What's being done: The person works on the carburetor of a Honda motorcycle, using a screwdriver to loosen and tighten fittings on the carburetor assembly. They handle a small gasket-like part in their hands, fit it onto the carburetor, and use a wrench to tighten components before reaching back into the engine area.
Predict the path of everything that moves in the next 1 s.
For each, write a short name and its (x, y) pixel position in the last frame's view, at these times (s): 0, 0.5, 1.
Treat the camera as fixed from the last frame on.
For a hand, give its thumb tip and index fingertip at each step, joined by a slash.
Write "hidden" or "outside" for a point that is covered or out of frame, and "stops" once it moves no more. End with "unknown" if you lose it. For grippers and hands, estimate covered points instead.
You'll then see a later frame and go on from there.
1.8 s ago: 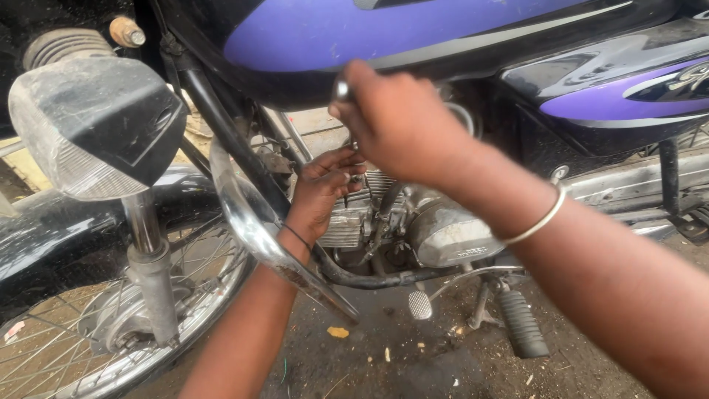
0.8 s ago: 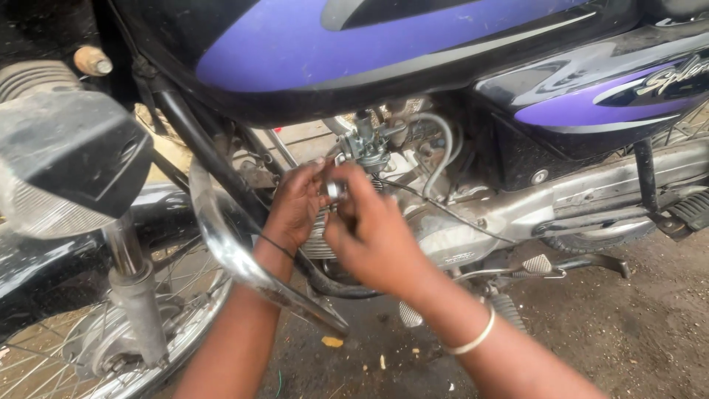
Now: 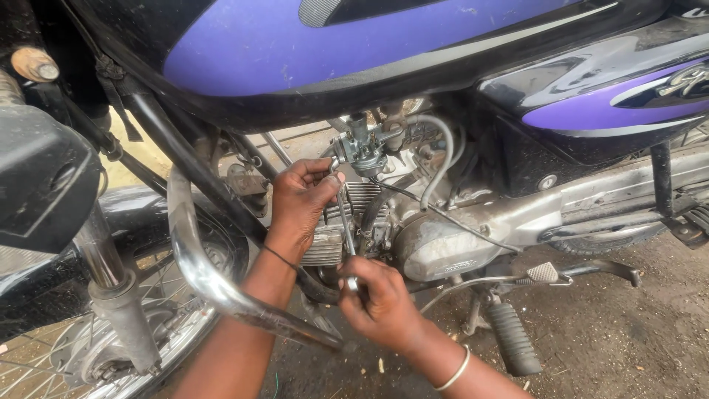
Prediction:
silver metal wrench: (346, 224) (333, 217) (316, 224)
left hand: (340, 176)/(335, 165) (344, 188)/(335, 170) (317, 186)/(310, 172)
right hand: (343, 284)/(346, 265) (347, 280)/(326, 258) (338, 274)/(313, 257)

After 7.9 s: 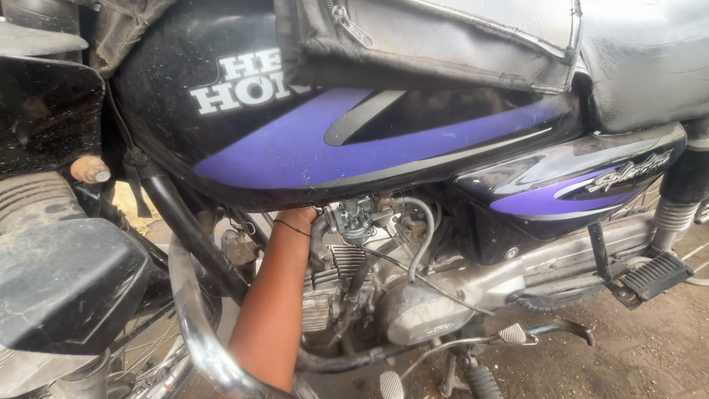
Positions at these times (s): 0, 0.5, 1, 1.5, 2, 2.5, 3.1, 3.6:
left hand: (298, 155)/(312, 149) (301, 158)/(315, 154) (293, 161)/(308, 156) (286, 160)/(304, 152) (280, 159)/(300, 150) (285, 162)/(303, 155) (297, 165)/(311, 161) (300, 164)/(305, 156)

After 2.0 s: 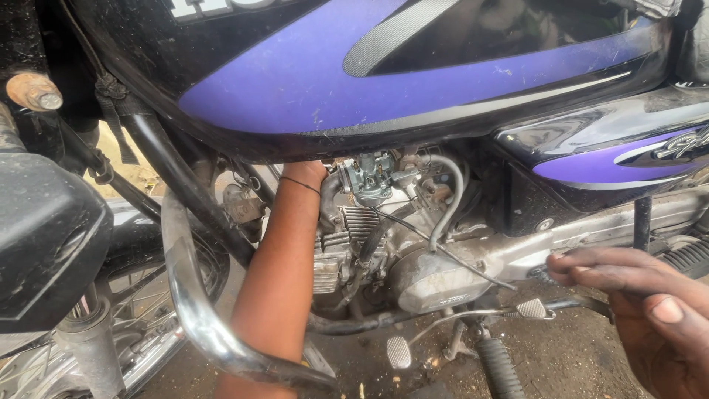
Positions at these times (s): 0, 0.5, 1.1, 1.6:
left hand: (292, 102)/(315, 93) (297, 106)/(318, 100) (311, 111)/(326, 108) (314, 109)/(321, 101)
right hand: (655, 292)/(580, 275) (590, 322)/(538, 308) (476, 366)/(442, 353) (472, 377)/(439, 365)

